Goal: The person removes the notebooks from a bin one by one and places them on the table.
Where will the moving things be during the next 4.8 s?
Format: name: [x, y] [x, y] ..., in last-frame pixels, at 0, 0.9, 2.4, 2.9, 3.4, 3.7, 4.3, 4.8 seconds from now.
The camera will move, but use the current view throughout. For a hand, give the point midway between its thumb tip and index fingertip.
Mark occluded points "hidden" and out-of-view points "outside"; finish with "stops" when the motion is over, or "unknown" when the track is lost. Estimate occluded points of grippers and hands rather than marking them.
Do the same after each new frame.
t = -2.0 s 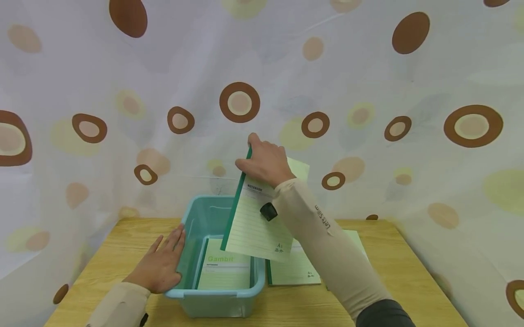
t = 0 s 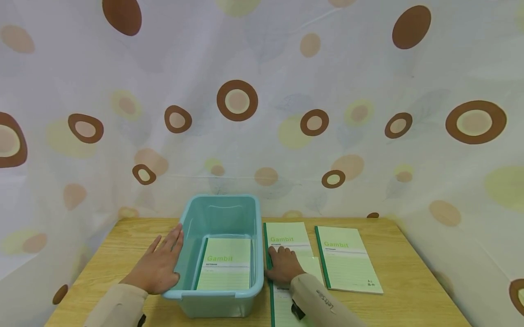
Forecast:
light green notebook with dark green spine: [225, 270] [225, 270] [225, 270] [214, 270] [217, 265] [217, 266] [219, 262] [220, 251]
right hand: [273, 258] [269, 210] [213, 241] [212, 241] [208, 235] [207, 235] [207, 232] [206, 210]

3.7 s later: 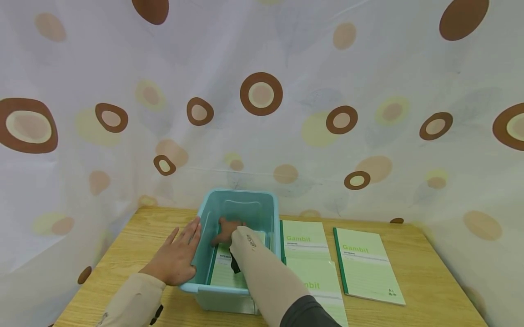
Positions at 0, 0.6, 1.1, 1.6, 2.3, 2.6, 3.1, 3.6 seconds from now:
light green notebook with dark green spine: [233, 263] [236, 260] [238, 250] [248, 236] [318, 247] [364, 277] [387, 312] [387, 320]
right hand: [223, 230] [223, 227] [224, 205] [229, 184] [290, 185] [332, 220] [351, 260] [350, 273]

